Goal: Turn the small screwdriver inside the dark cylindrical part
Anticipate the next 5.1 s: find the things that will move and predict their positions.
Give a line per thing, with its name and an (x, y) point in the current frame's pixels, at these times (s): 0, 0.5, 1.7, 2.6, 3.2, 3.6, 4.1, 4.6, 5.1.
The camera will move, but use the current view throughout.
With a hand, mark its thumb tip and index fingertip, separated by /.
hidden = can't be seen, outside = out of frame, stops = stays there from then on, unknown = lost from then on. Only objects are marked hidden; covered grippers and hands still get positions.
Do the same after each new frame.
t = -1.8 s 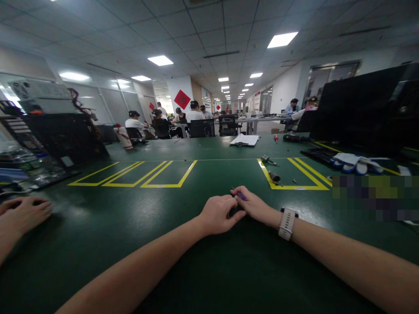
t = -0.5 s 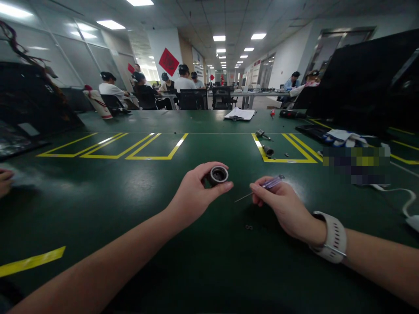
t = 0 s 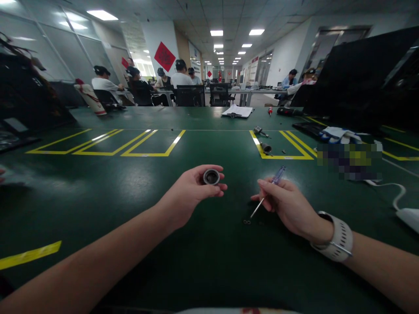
dark cylindrical part with silver rim: (211, 178) (214, 181) (227, 193) (223, 196) (223, 196) (221, 191) (224, 190) (225, 190) (229, 197)
small purple-handled screwdriver: (270, 190) (267, 194) (272, 208) (264, 226) (273, 222) (272, 193) (269, 193) (280, 228) (274, 231)
left hand: (222, 189)/(222, 170) (218, 186)/(222, 173) (227, 202)/(232, 186) (229, 194)/(230, 188) (227, 194)/(230, 188) (225, 194)/(227, 184) (226, 197)/(224, 182) (228, 195)/(227, 183) (234, 201)/(236, 189)
right hand: (260, 180)/(262, 194) (254, 190)/(259, 205) (254, 208)/(245, 208) (248, 228)/(238, 224) (254, 221)/(244, 219) (256, 189)/(257, 203) (253, 193)/(256, 207) (261, 226)/(258, 232) (256, 229)/(248, 228)

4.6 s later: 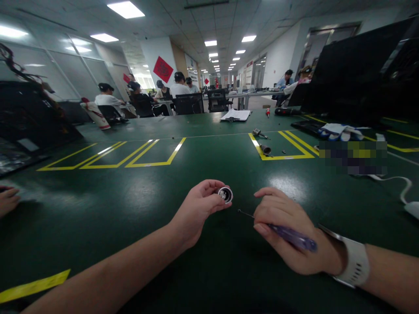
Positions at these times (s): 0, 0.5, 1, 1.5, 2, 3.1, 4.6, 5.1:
dark cylindrical part with silver rim: (225, 195) (229, 201) (228, 205) (227, 205) (227, 205) (228, 206) (234, 209) (232, 208)
small purple-handled screwdriver: (278, 230) (273, 234) (271, 242) (298, 211) (276, 194) (273, 199) (275, 243) (274, 254)
left hand: (228, 199)/(226, 188) (234, 205)/(236, 193) (234, 205)/(236, 196) (232, 204)/(234, 195) (233, 203)/(234, 195) (234, 204)/(235, 195) (238, 206)/(235, 199) (236, 204)/(233, 200)
right hand: (260, 229)/(257, 235) (256, 232)/(247, 231) (254, 234)/(244, 235) (270, 209)/(270, 225) (261, 193)/(271, 212) (255, 202)/(269, 221) (258, 235)/(249, 237) (258, 241)/(250, 246)

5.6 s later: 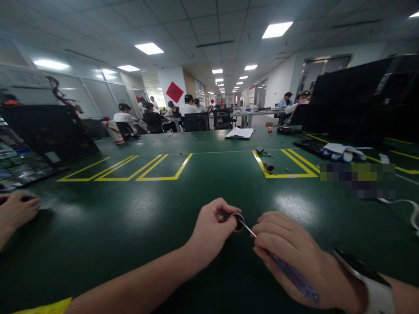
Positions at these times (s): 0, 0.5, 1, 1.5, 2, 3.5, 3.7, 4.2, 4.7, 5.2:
dark cylindrical part with silver rim: (237, 222) (219, 176) (211, 177) (214, 180) (212, 179) (212, 179) (212, 179) (213, 181) (214, 181) (211, 178)
small purple-handled screwdriver: (278, 260) (260, 187) (230, 174) (233, 187) (228, 182) (228, 184) (228, 184) (229, 184) (228, 187) (228, 183)
left hand: (240, 217)/(237, 214) (225, 182)/(221, 169) (220, 181)/(215, 176) (221, 182)/(217, 183) (219, 180)/(215, 181) (220, 180)/(214, 182) (217, 179)/(214, 182) (220, 181)/(216, 183) stops
right hand: (262, 250)/(255, 257) (245, 187)/(244, 192) (238, 170)/(231, 173) (226, 187)/(220, 188) (232, 179)/(226, 181) (232, 180)/(227, 183) (231, 182)/(226, 185) (232, 181)/(227, 183) (230, 183)/(225, 187) (233, 179)/(229, 181)

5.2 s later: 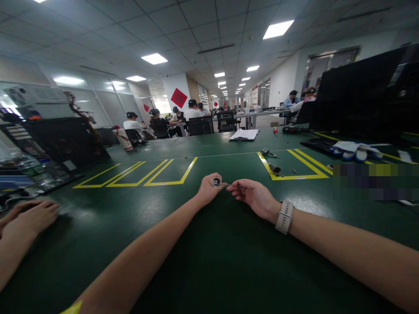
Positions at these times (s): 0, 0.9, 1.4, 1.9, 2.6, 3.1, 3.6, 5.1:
right hand: (238, 182)/(234, 185) (238, 183)/(235, 186) (235, 187)/(231, 191) (237, 186)/(234, 190) (233, 188)/(229, 193) (229, 191)/(226, 195) (230, 191)/(224, 193) (237, 185)/(234, 188)

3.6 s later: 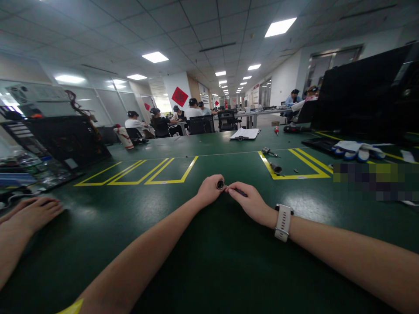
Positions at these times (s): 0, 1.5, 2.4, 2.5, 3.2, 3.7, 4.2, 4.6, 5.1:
right hand: (230, 190)/(224, 192) (238, 184)/(234, 187) (240, 183)/(236, 186) (239, 183)/(236, 185) (242, 182)/(240, 186) (235, 185)/(230, 189) (230, 189)/(226, 191) (234, 188)/(230, 194) (235, 186)/(232, 191)

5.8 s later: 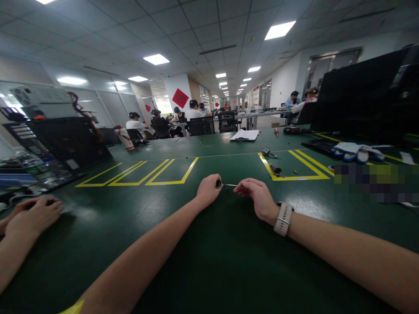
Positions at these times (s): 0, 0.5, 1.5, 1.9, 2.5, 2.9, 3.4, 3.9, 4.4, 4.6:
dark cylindrical part with silver rim: (219, 183) (215, 181) (192, 172) (208, 175) (232, 205) (236, 211) (238, 216) (244, 223) stops
small purple-handled screwdriver: (238, 186) (238, 186) (219, 219) (266, 248) (281, 207) (283, 211) (279, 210) (294, 230) (294, 243) (293, 240)
left hand: (222, 185)/(220, 186) (220, 182)/(217, 183) (199, 167)/(196, 171) (217, 171)/(215, 178) (239, 210)/(239, 201) (241, 216)/(240, 205) (241, 220)/(241, 208) (250, 230)/(250, 216) (251, 235)/(250, 217) (251, 236)/(251, 217)
right hand: (241, 183)/(239, 189) (239, 185)/(237, 189) (219, 230)/(212, 227) (277, 265)/(257, 254) (267, 205)/(271, 212) (266, 210)/(274, 218) (264, 210)/(271, 217) (268, 227)/(264, 231) (264, 237)/(262, 243) (263, 235)/(262, 241)

